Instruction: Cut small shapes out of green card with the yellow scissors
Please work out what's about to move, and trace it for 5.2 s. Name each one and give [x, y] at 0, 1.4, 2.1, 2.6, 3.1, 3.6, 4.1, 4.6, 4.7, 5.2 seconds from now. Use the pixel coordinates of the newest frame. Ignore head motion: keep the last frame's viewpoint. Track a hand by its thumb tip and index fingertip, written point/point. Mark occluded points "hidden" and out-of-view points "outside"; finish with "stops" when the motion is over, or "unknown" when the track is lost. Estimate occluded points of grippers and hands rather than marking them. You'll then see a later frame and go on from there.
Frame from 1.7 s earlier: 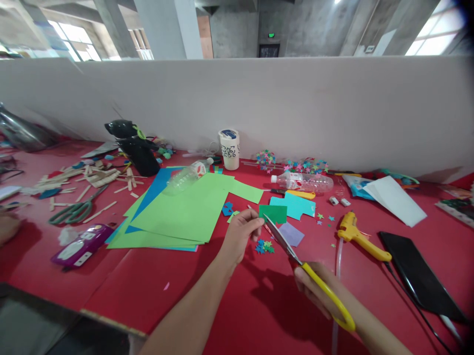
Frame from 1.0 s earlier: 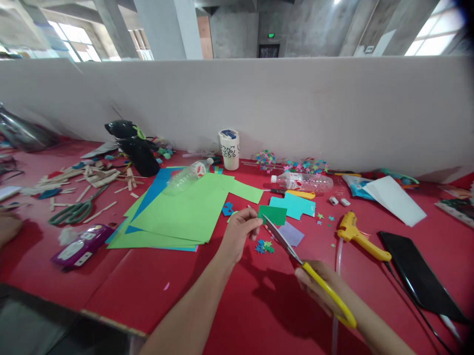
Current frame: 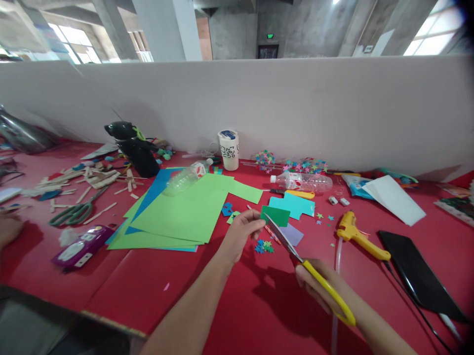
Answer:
small dark green card: [276, 216] [275, 220] [273, 221] [274, 220] [268, 217] [267, 216] [265, 219] stops
right hand: [295, 264]/[304, 285] [288, 267]/[303, 285] [291, 266]/[303, 287] [288, 264]/[299, 286] [283, 270]/[299, 286] [283, 268]/[297, 285] [294, 269]/[302, 288] [297, 269]/[303, 290] [297, 269]/[303, 291] [292, 268]/[305, 289]

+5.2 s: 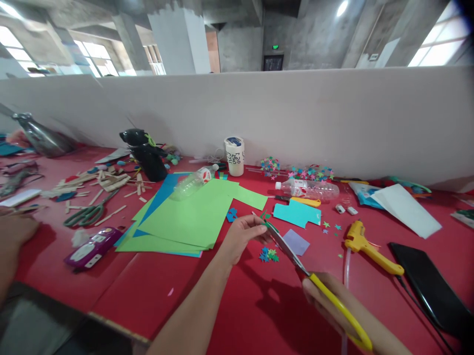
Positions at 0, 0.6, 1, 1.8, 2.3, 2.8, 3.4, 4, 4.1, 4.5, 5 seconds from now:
small dark green card: [270, 229] [266, 225] [263, 223] [260, 216] [261, 217] [272, 229] [275, 227] [276, 231] stops
right hand: [298, 278]/[312, 301] [298, 278]/[308, 300] [298, 279]/[310, 303] [297, 280]/[314, 303] [300, 278]/[313, 300] [305, 280]/[311, 300] [296, 275]/[301, 299] stops

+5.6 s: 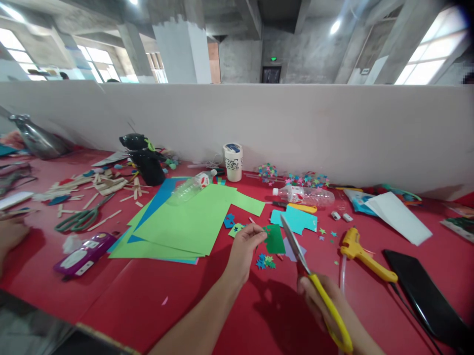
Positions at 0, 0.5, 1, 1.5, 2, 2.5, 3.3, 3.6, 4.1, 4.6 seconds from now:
yellow-handled scissors: [312, 278] [328, 263] [327, 260] [321, 268] [343, 262] [332, 266] [321, 270] [310, 280] [311, 281] [307, 285]
small dark green card: [274, 240] [303, 263] [303, 262] [297, 270] [303, 259] [294, 255] [272, 236] [257, 222] stops
left hand: [268, 235]/[267, 238] [277, 252]/[277, 256] [267, 257]/[266, 258] [299, 275]/[297, 273] [299, 271]/[297, 260] [297, 268]/[297, 264] [279, 243]/[278, 246] [263, 230]/[262, 231] [260, 227]/[260, 227] [260, 227]/[261, 227]
right hand: [297, 275]/[305, 295] [308, 266]/[323, 289] [309, 265]/[324, 286] [300, 270]/[312, 283] [314, 260]/[315, 276] [306, 263]/[313, 282] [308, 271]/[311, 289] [298, 293]/[305, 298] [301, 294]/[310, 303] [296, 294]/[308, 307]

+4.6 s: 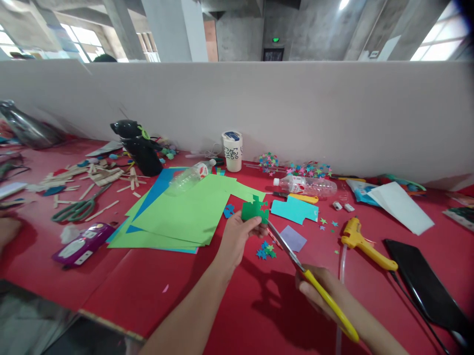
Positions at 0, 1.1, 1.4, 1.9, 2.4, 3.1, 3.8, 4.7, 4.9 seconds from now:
yellow-handled scissors: [307, 274] [310, 275] [310, 275] [310, 275] [308, 274] [307, 275] [311, 269] [331, 260] [326, 260]
small dark green card: [254, 211] [257, 214] [256, 214] [257, 214] [256, 215] [256, 218] [253, 216] [296, 256] [284, 233]
left hand: [260, 217]/[261, 218] [265, 221]/[263, 221] [264, 222]/[262, 221] [264, 222]/[263, 222] [265, 223]/[266, 225] [267, 224]/[266, 227] [264, 221]/[262, 225] [301, 272]/[304, 269] [287, 242]/[288, 240]
right hand: [296, 283]/[307, 294] [299, 275]/[305, 298] [298, 276]/[306, 297] [295, 278]/[307, 296] [298, 275]/[303, 295] [296, 273]/[300, 296] [297, 267]/[302, 288] [302, 262]/[314, 282] [312, 258]/[314, 278]

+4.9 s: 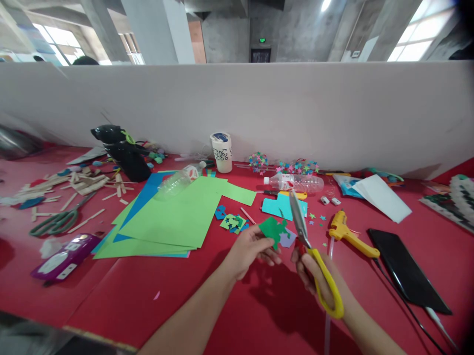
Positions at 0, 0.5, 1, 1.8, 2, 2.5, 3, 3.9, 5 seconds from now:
yellow-handled scissors: [313, 253] [297, 266] stops
small dark green card: [273, 231] [248, 205] [263, 210] stops
left hand: [275, 239]/[277, 238] [249, 217]/[248, 218] [257, 222]/[253, 223] [256, 223]/[253, 226] stops
right hand: [299, 253]/[303, 272] [286, 278]/[298, 286] [286, 278]/[296, 287] [286, 275]/[297, 288] [286, 274]/[297, 287] [286, 274]/[297, 287] [288, 273]/[296, 289] [287, 274]/[298, 289] [282, 271]/[296, 289]

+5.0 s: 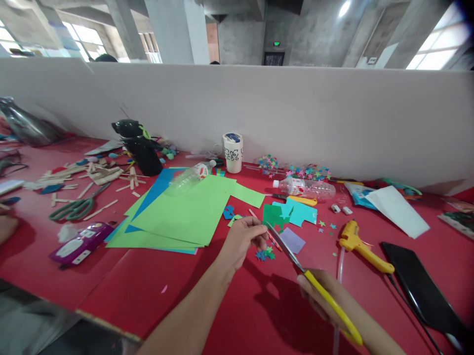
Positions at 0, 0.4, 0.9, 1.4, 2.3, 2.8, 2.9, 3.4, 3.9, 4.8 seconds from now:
small dark green card: [275, 215] [275, 215] [275, 215] [269, 213] [265, 211] [265, 211] [268, 211] [273, 215] [273, 216] [276, 220]
left hand: [268, 226]/[263, 232] [269, 225]/[264, 230] [267, 225]/[265, 230] [270, 226]/[267, 232] [270, 226]/[266, 231] [269, 225]/[263, 229] [268, 224]/[263, 228] [261, 218]/[260, 221] [262, 220]/[263, 223] [266, 222]/[267, 225]

